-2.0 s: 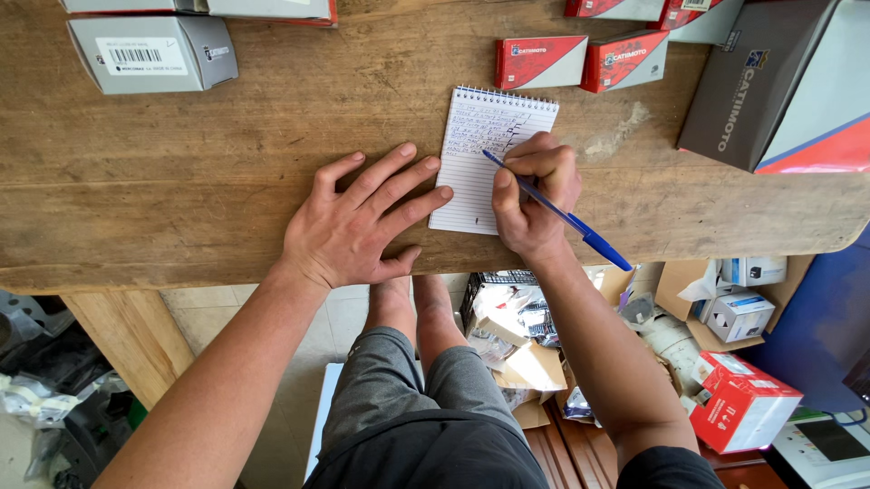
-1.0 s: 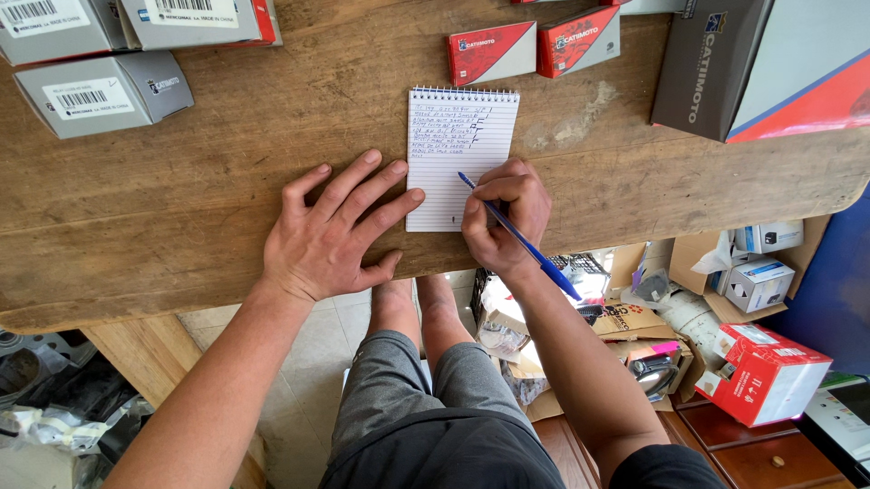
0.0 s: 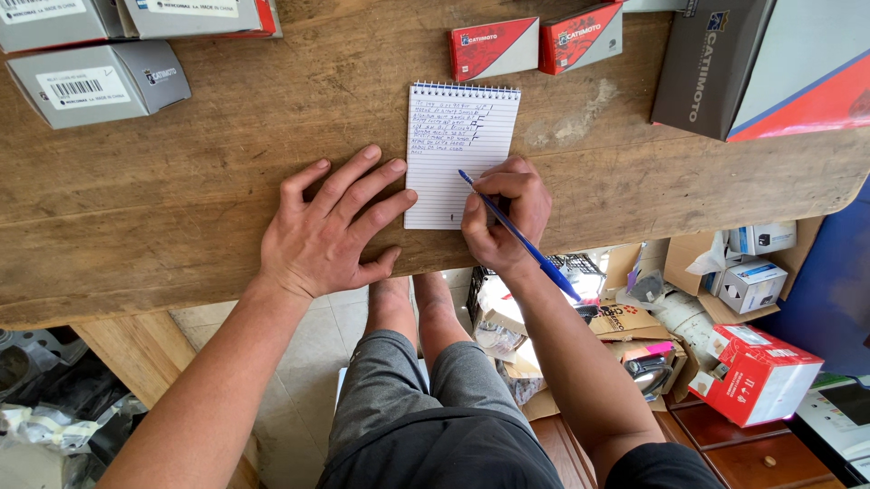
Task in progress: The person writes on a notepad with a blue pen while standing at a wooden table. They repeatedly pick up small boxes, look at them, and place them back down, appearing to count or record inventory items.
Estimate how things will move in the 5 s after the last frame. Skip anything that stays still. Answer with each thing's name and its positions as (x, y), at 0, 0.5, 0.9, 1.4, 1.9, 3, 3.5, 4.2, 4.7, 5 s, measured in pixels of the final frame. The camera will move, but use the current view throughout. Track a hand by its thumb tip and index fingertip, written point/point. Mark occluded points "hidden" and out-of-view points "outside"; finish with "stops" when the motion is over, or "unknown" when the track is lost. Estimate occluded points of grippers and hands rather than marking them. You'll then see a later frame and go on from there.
blue ballpoint pen: (519, 235) (507, 231) (520, 216) (517, 221) (499, 197) stops
left hand: (399, 246)/(419, 194) (396, 248)/(415, 180) (396, 248)/(416, 180) (397, 247)/(422, 188) (397, 246)/(419, 186) (393, 248)/(409, 175) stops
right hand: (471, 194)/(481, 188) (475, 186)/(489, 184) (487, 179)/(503, 170) (482, 175)/(499, 175) (431, 167)/(451, 167) (436, 163)/(456, 166) (442, 160)/(461, 166) stops

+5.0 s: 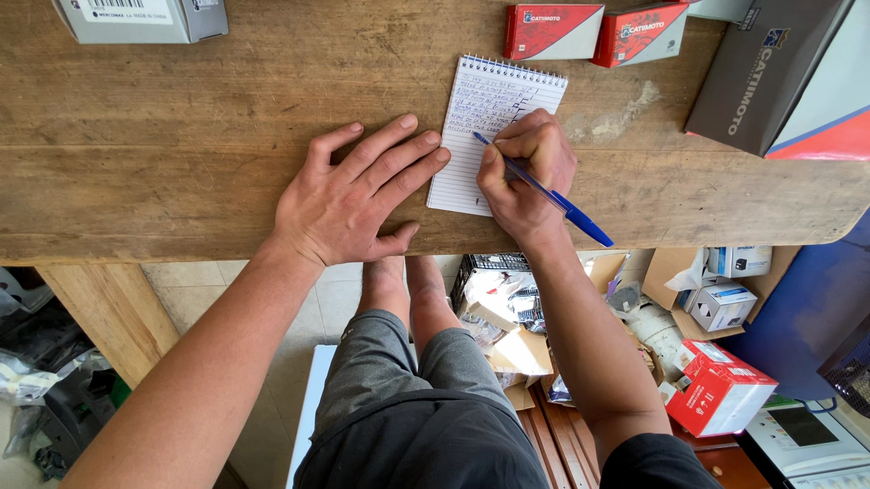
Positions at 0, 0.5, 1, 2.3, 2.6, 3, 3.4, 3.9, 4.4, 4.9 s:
blue ballpoint pen: (542, 189) (545, 188) (545, 190) (557, 198) stops
left hand: (414, 223)/(446, 152) (413, 224)/(447, 153) (413, 224)/(447, 153) (416, 226)/(455, 168) stops
right hand: (487, 143)/(503, 154) (489, 143)/(506, 155) (492, 142)/(507, 155) (502, 156)/(519, 162) (502, 151)/(518, 157) stops

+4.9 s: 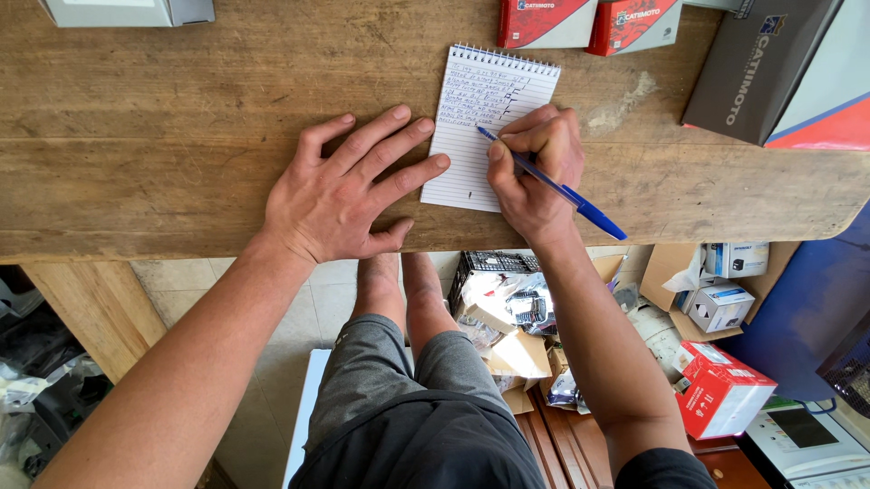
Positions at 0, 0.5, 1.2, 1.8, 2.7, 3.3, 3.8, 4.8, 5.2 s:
blue ballpoint pen: (552, 183) (555, 182) (561, 183) (561, 181) (579, 177) (573, 178) (575, 179) (581, 179) (583, 179)
right hand: (496, 140)/(511, 150) (499, 138)/(516, 149) (505, 141)/(520, 151) (504, 138)/(521, 149) (518, 140)/(536, 150) (512, 137)/(531, 150) (516, 138)/(537, 150) stops

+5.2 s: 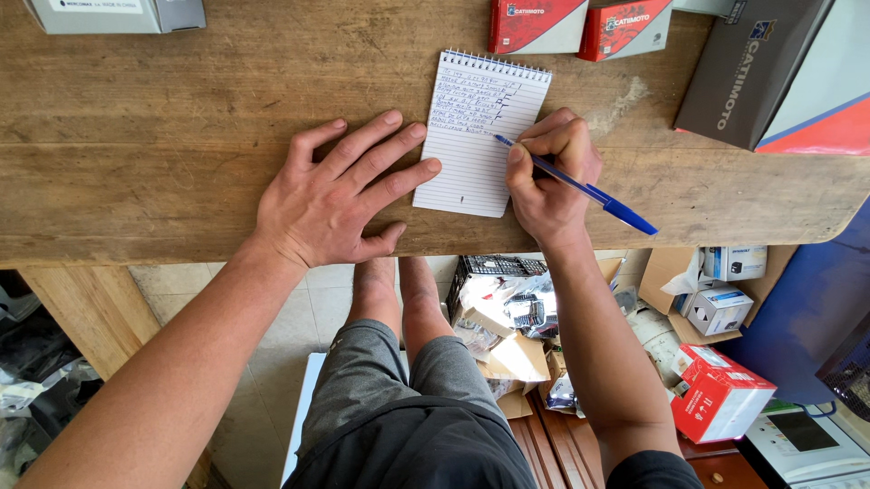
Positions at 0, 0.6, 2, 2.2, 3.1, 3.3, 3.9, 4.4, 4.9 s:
blue ballpoint pen: (575, 183) (578, 183) (581, 190) (580, 190) (614, 153) (620, 141) (624, 113) stops
left hand: (401, 221)/(438, 162) (402, 220)/(438, 162) (405, 221)/(442, 160) (405, 220)/(442, 160) (401, 219)/(430, 139) stops
right hand: (514, 143)/(535, 155) (517, 144)/(537, 155) (527, 148)/(543, 158) (528, 148)/(544, 160) (594, 111)/(626, 82) (603, 106)/(649, 73) (606, 89)/(681, 42) (599, 94)/(673, 39) (599, 92)/(675, 39)

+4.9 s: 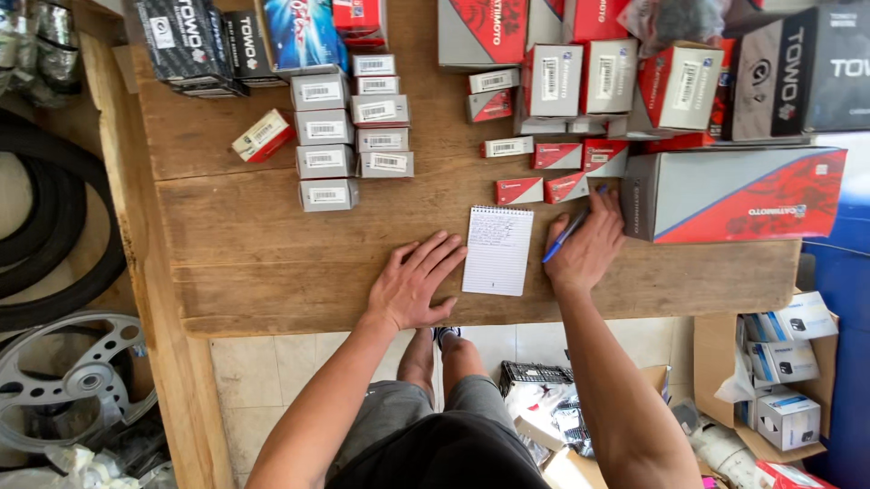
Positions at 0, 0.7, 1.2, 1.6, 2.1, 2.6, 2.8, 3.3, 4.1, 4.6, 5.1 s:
blue ballpoint pen: (574, 225) (579, 244) (572, 228) (570, 232) (573, 229) (571, 225) (571, 226) (571, 229) (577, 244) stops
small red and gray box with barcode label: (507, 147) (507, 147) (507, 147) (507, 147) (515, 144) (417, 216) (395, 207) (396, 199) (396, 197) (391, 185) (391, 185)
left hand: (452, 301)/(466, 249) (464, 305)/(473, 252) (449, 298)/(463, 247) (472, 247)/(467, 213) (499, 163)/(496, 135) (406, 234)/(398, 215) (378, 223)/(373, 204) (480, 281)/(471, 238) (435, 249)/(433, 227) (442, 248)/(434, 210) (498, 232)/(492, 192)
right hand: (560, 219)/(590, 191) (574, 233)/(606, 204) (557, 223)/(588, 193) (557, 222)/(589, 193) (558, 220)/(589, 193) (556, 217)/(586, 191) (555, 218)/(586, 190) (557, 220)/(588, 190) (563, 236)/(585, 206) stops

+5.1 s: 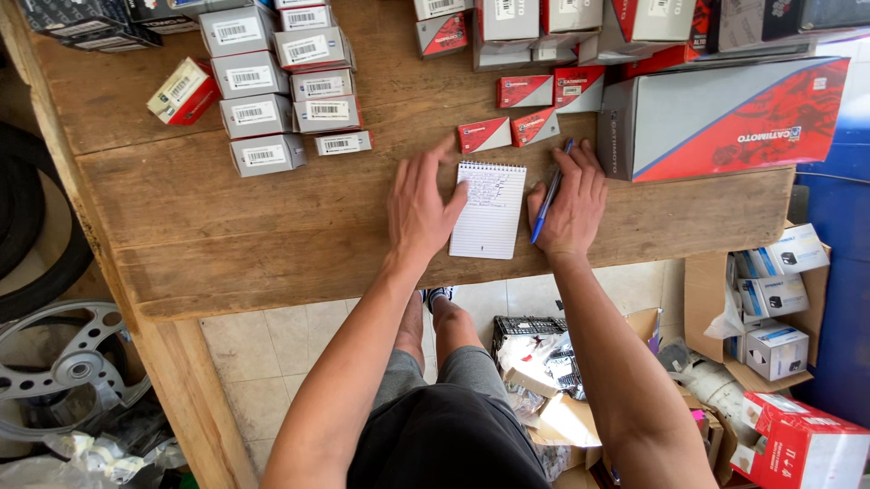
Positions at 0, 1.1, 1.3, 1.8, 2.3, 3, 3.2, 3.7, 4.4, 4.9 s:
blue ballpoint pen: (549, 193) (551, 193) (550, 193) (551, 192) (549, 193) (550, 192) (550, 192) (533, 256) (518, 263) (513, 262)
small red and gray box with barcode label: (484, 134) (466, 133) (465, 133) (392, 191) (356, 184) (348, 165) stops
left hand: (464, 185)/(453, 141) (458, 136)/(446, 109) (452, 151)/(445, 107) (378, 211)/(371, 186) (393, 225)/(383, 202) (435, 243)/(432, 205) (471, 252)/(457, 187) (466, 242)/(455, 176) stops
right hand: (536, 186)/(553, 152) (538, 185)/(553, 154) (537, 185)/(553, 153) (535, 184)/(551, 151) (535, 184)/(550, 153) (536, 182)/(552, 151) (535, 185)/(554, 151) (521, 226)/(530, 217) (504, 224)/(514, 229) (501, 225)/(510, 228)

